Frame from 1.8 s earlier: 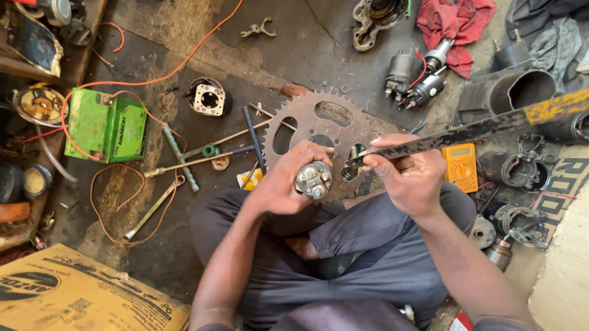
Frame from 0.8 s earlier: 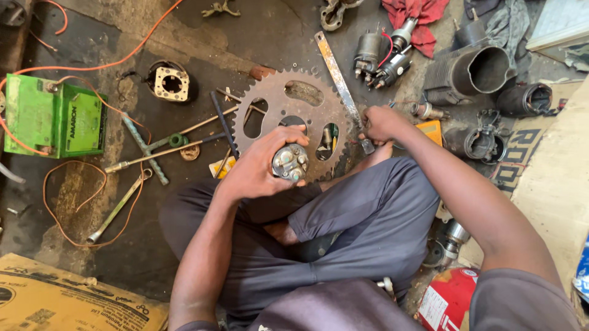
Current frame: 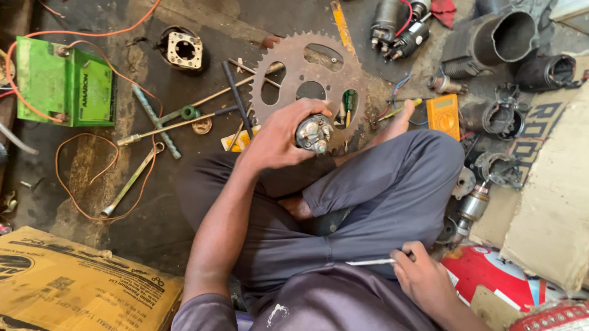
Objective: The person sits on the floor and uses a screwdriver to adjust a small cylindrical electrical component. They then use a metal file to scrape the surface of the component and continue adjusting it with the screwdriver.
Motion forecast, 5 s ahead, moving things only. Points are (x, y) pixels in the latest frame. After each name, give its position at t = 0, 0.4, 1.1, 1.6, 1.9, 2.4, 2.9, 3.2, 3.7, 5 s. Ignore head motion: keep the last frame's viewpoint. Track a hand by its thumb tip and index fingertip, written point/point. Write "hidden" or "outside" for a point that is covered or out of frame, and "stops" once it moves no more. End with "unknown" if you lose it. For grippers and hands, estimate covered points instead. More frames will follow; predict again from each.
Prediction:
small cylindrical starter solenoid: (314, 134) (316, 128) (319, 133) (324, 135) (324, 135) (324, 135) (322, 136) (314, 137) (322, 126) (326, 125)
ratchet wrench with extension bar: (401, 260) (412, 225) (302, 191) (287, 176) (287, 174) (282, 168) (308, 174) (373, 215) (390, 225) (386, 235)
left hand: (318, 149)/(326, 113) (331, 147)/(321, 103) (326, 149)/(321, 109) (329, 148)/(322, 107) (329, 151)/(322, 107) (330, 146)/(320, 108) (330, 152)/(321, 109) (329, 156)/(317, 114) (308, 151)/(320, 143) (309, 147)/(320, 138)
right hand: (392, 267)/(393, 254) (408, 226)/(404, 215) (351, 172)/(354, 164) (344, 173)/(354, 166) (343, 175)/(351, 167) (342, 169)/(353, 163) (364, 184)/(361, 167) (377, 223)/(377, 214) (375, 237)/(376, 231) (368, 244)/(372, 236)

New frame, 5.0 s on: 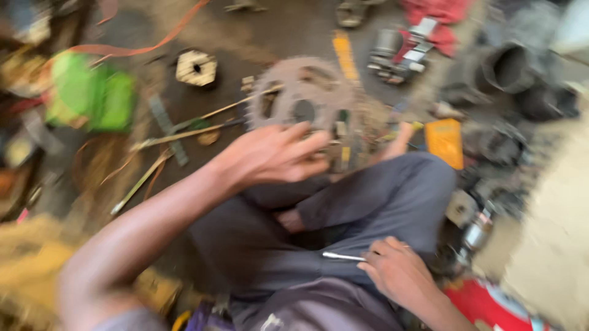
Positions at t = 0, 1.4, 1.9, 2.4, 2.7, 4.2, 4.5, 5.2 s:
small cylindrical starter solenoid: (319, 147) hidden hidden hidden (314, 86) (326, 93) stops
ratchet wrench with extension bar: (370, 260) hidden hidden hidden hidden hidden hidden (385, 204)
screwdriver with pale yellow handle: hidden hidden hidden outside outside outside outside (241, 175)
left hand: (302, 167)/(312, 159) (209, 171)/(207, 164) outside outside outside outside outside (223, 191)/(224, 164)

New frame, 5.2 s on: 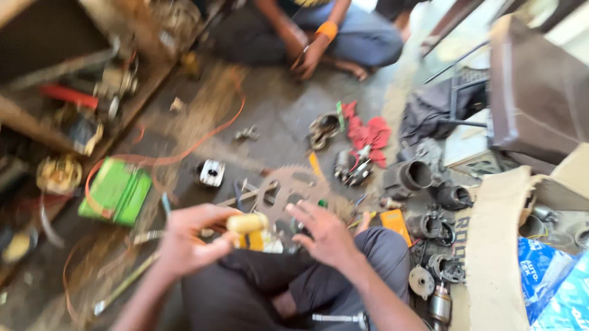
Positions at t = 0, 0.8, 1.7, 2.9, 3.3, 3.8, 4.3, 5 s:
small cylindrical starter solenoid: (309, 171) (309, 171) (318, 201) stops
screwdriver with pale yellow handle: (247, 224) (314, 193) (366, 196) (352, 195) (359, 199) (360, 196) (359, 195) (365, 184)
left hand: (230, 236)/(234, 214) (303, 207)/(303, 182) (331, 187)/(330, 158) stops
right hand: (295, 240)/(291, 206) (332, 209)/(358, 175) (360, 191)/(378, 191) (349, 191)/(361, 188) (349, 193)/(366, 196) (350, 191)/(365, 192) (349, 191)/(363, 191) (353, 183)/(365, 180)

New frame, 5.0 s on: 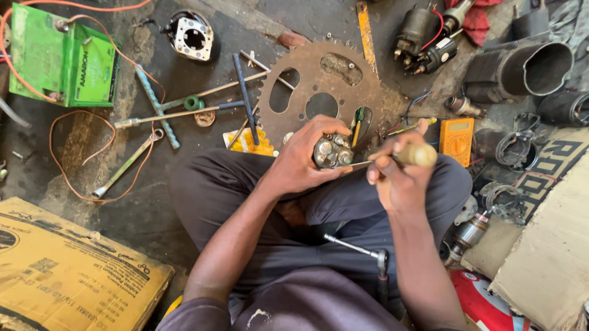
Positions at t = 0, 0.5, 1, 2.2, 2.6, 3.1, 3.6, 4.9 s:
screwdriver with pale yellow handle: (396, 158) (383, 183) (364, 203) (386, 189) (383, 184) (387, 182) (380, 191) (354, 207)
right hand: (378, 157)/(396, 149) (378, 174)/(393, 176) (359, 190)/(382, 200) (376, 178)/(398, 184) (380, 174)/(394, 177) (375, 173)/(397, 178) (373, 182)/(394, 188) (347, 197)/(360, 211)

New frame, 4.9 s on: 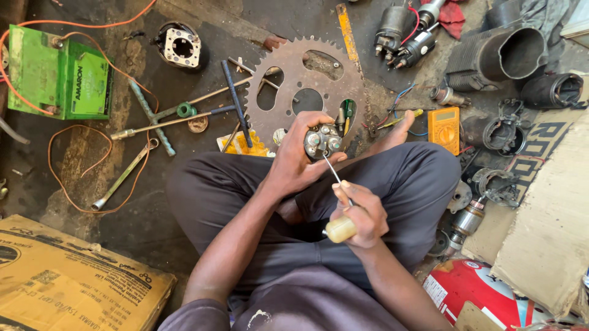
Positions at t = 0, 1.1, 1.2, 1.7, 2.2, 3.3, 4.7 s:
screwdriver with pale yellow handle: (346, 200) (331, 204) (335, 204) (358, 191) (368, 192) (351, 194) (387, 200)
right hand: (339, 191)/(352, 204) (322, 197)/(324, 208) (326, 196)/(333, 206) (350, 187)/(357, 192) (361, 186)/(369, 194) (341, 183)/(352, 192) (379, 192)/(392, 200)

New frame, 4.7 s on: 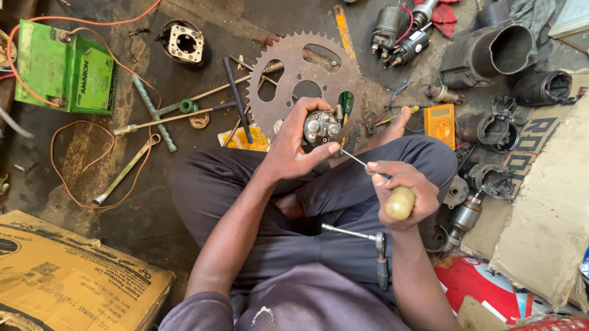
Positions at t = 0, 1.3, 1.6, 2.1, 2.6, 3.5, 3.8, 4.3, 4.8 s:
screwdriver with pale yellow handle: (384, 180) (400, 151) (381, 164) (360, 175) (370, 158) (357, 161) (345, 176) (348, 188) (359, 170)
right hand: (376, 173)/(389, 180) (390, 153)/(406, 150) (375, 159)/(388, 161) (359, 163)/(366, 166) (366, 149)/(377, 154) (354, 160)/(364, 155) (338, 171)/(352, 169) (338, 182)/(353, 183) (352, 175)/(363, 172)

